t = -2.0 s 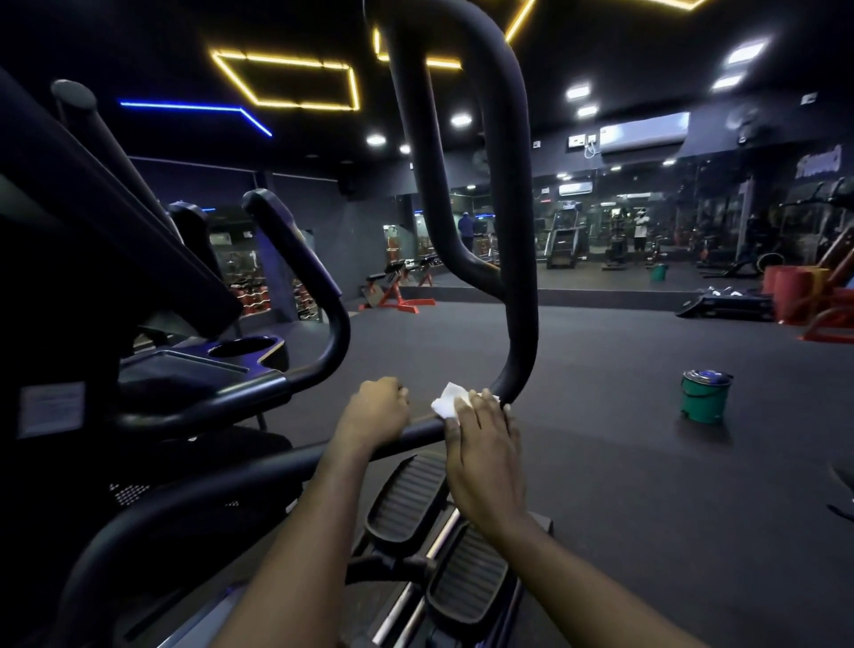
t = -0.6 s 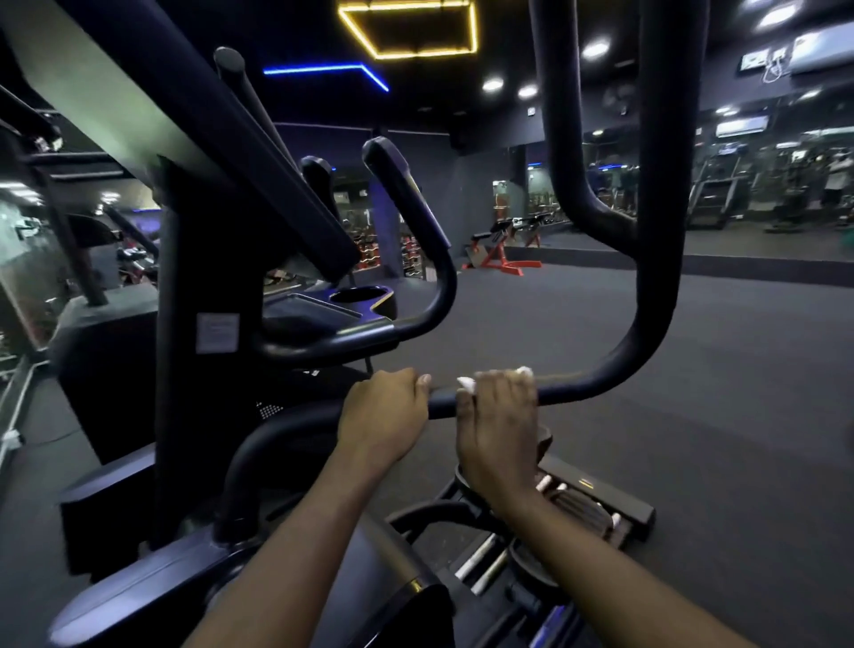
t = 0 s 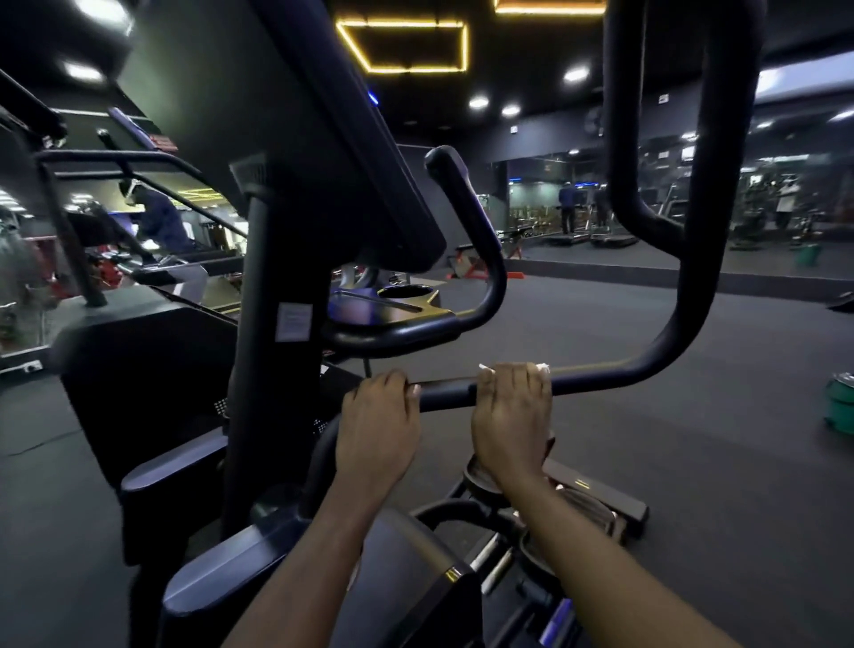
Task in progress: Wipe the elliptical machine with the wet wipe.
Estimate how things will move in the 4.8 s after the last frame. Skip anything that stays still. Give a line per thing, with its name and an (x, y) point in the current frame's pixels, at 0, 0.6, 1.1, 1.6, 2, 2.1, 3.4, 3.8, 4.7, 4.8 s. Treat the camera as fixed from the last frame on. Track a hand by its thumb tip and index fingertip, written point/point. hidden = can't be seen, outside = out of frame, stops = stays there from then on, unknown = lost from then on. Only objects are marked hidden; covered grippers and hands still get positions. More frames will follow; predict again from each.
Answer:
white wet wipe: (514, 370) (399, 384) (341, 413) (335, 467) (339, 458) (380, 418) (591, 383) (638, 352) (702, 465) (738, 475)
left hand: (412, 388)/(405, 393) (317, 442)/(317, 452) (254, 518)/(279, 508) (267, 527)/(293, 502) (292, 502)/(307, 486) (307, 490)/(312, 470) (477, 358)/(453, 382) (463, 376)/(450, 403) (644, 455)/(649, 449) (693, 458)/(693, 452)
right hand: (492, 372)/(489, 382) (367, 393)/(378, 400) (299, 454)/(310, 452) (319, 489)/(352, 444) (361, 425)/(342, 425) (411, 400)/(387, 393) (616, 368)/(609, 362) (663, 350)/(667, 343) (709, 465)/(705, 458) (733, 469)/(740, 462)

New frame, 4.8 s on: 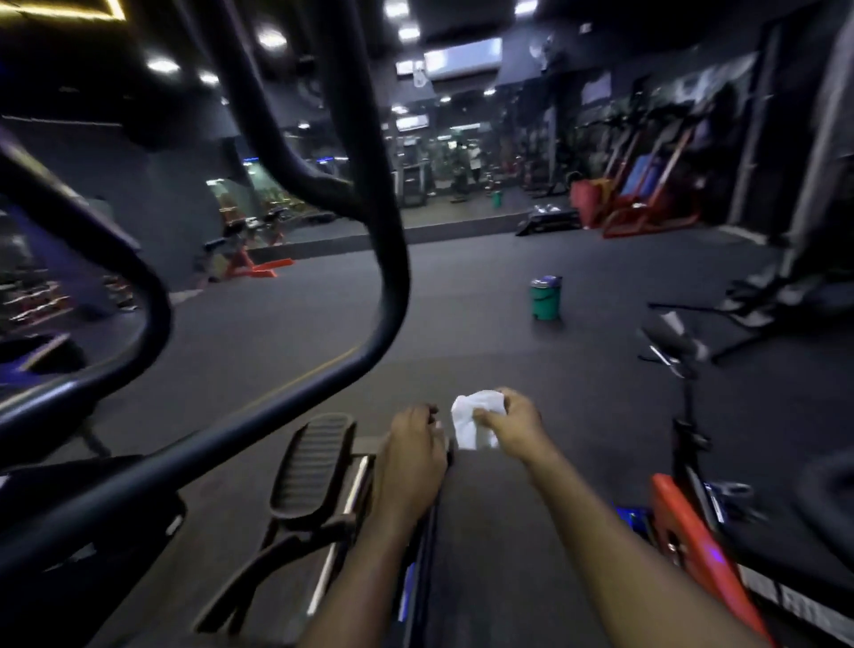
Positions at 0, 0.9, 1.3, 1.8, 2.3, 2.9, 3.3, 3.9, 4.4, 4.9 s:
white wet wipe: (475, 418) (460, 309) (393, 301) (351, 324) (312, 337) (247, 334) (97, 271) outside outside outside
left hand: (436, 424)/(436, 416) (437, 300)/(442, 300) (376, 295)/(375, 295) (338, 328)/(336, 320) (303, 343)/(297, 336) (238, 340)/(228, 328) (95, 192)/(84, 170) outside outside outside
right hand: (470, 414)/(473, 405) (459, 300)/(459, 303) (391, 293)/(395, 302) (346, 321)/(353, 317) (304, 329)/(310, 328) (241, 323)/(239, 328) (81, 256)/(82, 270) outside outside outside

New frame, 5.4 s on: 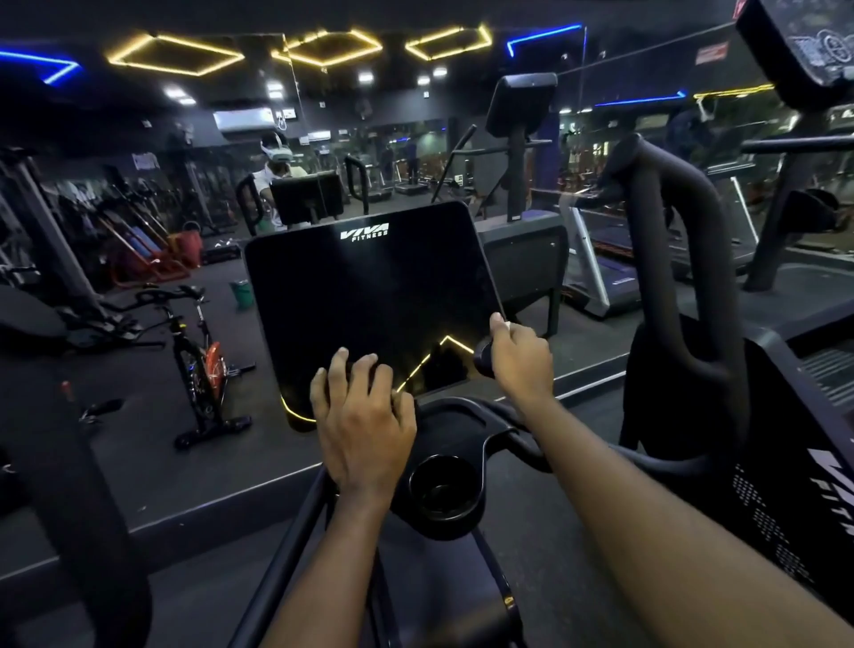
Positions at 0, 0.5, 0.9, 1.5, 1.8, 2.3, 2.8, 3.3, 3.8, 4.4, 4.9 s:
white wet wipe: (508, 326) (521, 354) (531, 375) (543, 407) (553, 415) (531, 450) (506, 488) (521, 448) (557, 452) (363, 409) (376, 448)
left hand: (389, 395)/(384, 381) (513, 339)/(518, 343) (512, 336)/(520, 345) (510, 333)/(519, 349) (518, 329)/(511, 345) (514, 332)/(507, 343) (519, 340)/(516, 342) (514, 347)/(522, 338) (500, 366)/(511, 325) (303, 401)/(333, 385) (336, 395)/(349, 373)
right hand: (497, 317)/(491, 348) (538, 355)/(512, 369) (555, 362)/(528, 374) (548, 412)/(536, 396) (579, 412)/(534, 414) (567, 423)/(530, 434) (517, 506)/(513, 467) (526, 483)/(524, 443) (556, 477)/(562, 448) (332, 449)/(357, 385) (396, 388)/(354, 412)

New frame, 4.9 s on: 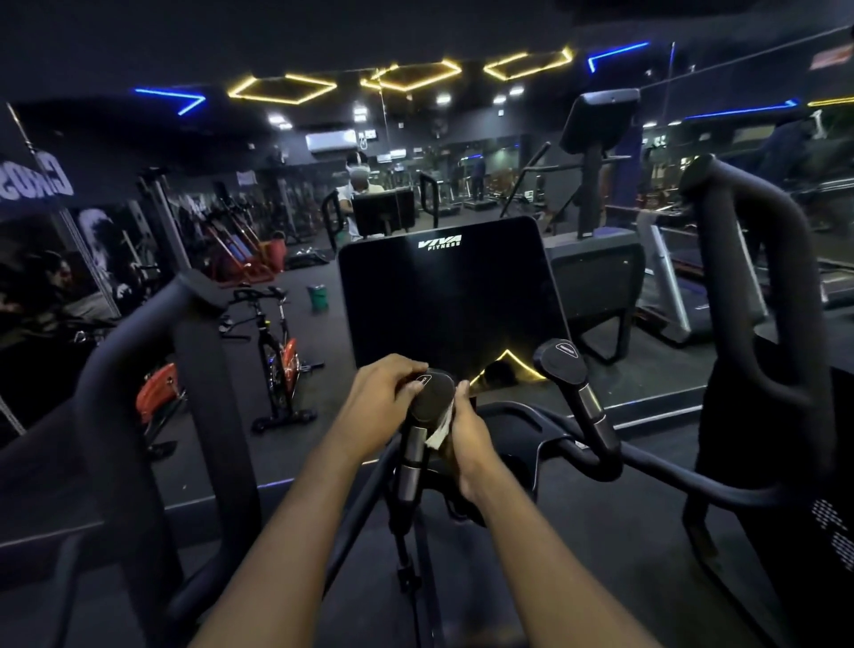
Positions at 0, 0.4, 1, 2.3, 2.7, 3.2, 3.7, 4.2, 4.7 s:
white wet wipe: (440, 430) (418, 499) (425, 455) (414, 450) (411, 446) (403, 508) (400, 519) (397, 508) (392, 511)
left hand: (411, 379)/(422, 361) (413, 385)/(420, 366) (413, 389)/(420, 362) (425, 474)/(399, 431) (411, 455)/(403, 430) (400, 509)/(390, 483) (388, 507)/(402, 496) (389, 496)/(402, 494) (384, 507)/(399, 509)
right hand: (462, 379)/(423, 398) (435, 430)/(403, 439) (390, 454)/(409, 447) (424, 360)/(424, 345) (421, 370)/(404, 373) stops

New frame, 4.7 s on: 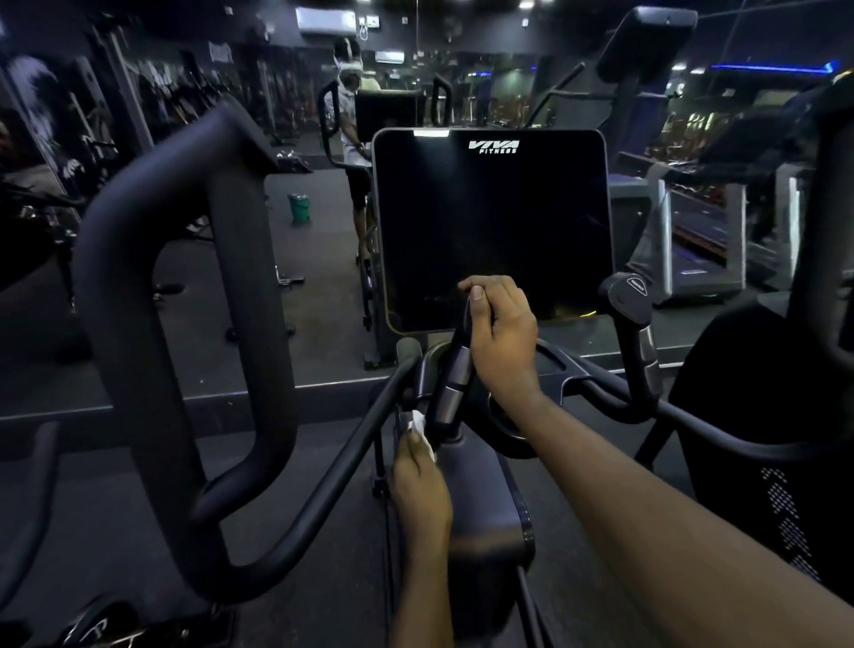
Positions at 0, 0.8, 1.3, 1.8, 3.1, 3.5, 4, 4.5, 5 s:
white wet wipe: (420, 430) (499, 463) (522, 431) (488, 383) (567, 371) (560, 360) (545, 359) (490, 366) (453, 369)
left hand: (417, 426)/(423, 428) (482, 444)/(485, 459) (469, 389)/(463, 400) (503, 335)/(478, 278) (507, 333)/(479, 273) (487, 318)/(475, 277) stops
right hand: (481, 290)/(466, 284) (499, 476)/(500, 465) (528, 430)/(542, 427) (463, 406)/(454, 374) (530, 367)/(573, 361) (527, 353)/(556, 341) (507, 357)/(532, 344) (482, 376)/(493, 363) (449, 374)/(456, 352)

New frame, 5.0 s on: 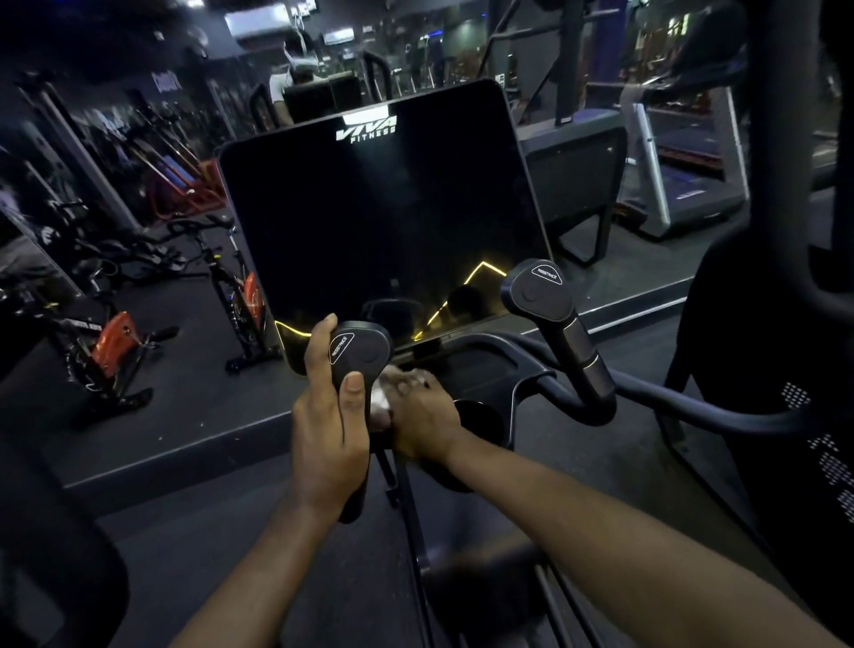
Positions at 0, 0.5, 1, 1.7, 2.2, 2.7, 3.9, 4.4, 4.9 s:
white wet wipe: (384, 399) (429, 382) (509, 380) (522, 446) (489, 481) (411, 415) hidden (451, 415) hidden
right hand: (376, 409)/(388, 377) (390, 401)/(416, 369) (475, 400)/(504, 371) (494, 436)/(513, 430) (452, 510)/(486, 474) (379, 478)/(377, 418) (403, 492)/(446, 454) (372, 401)/(444, 411) (416, 443)/(458, 442)

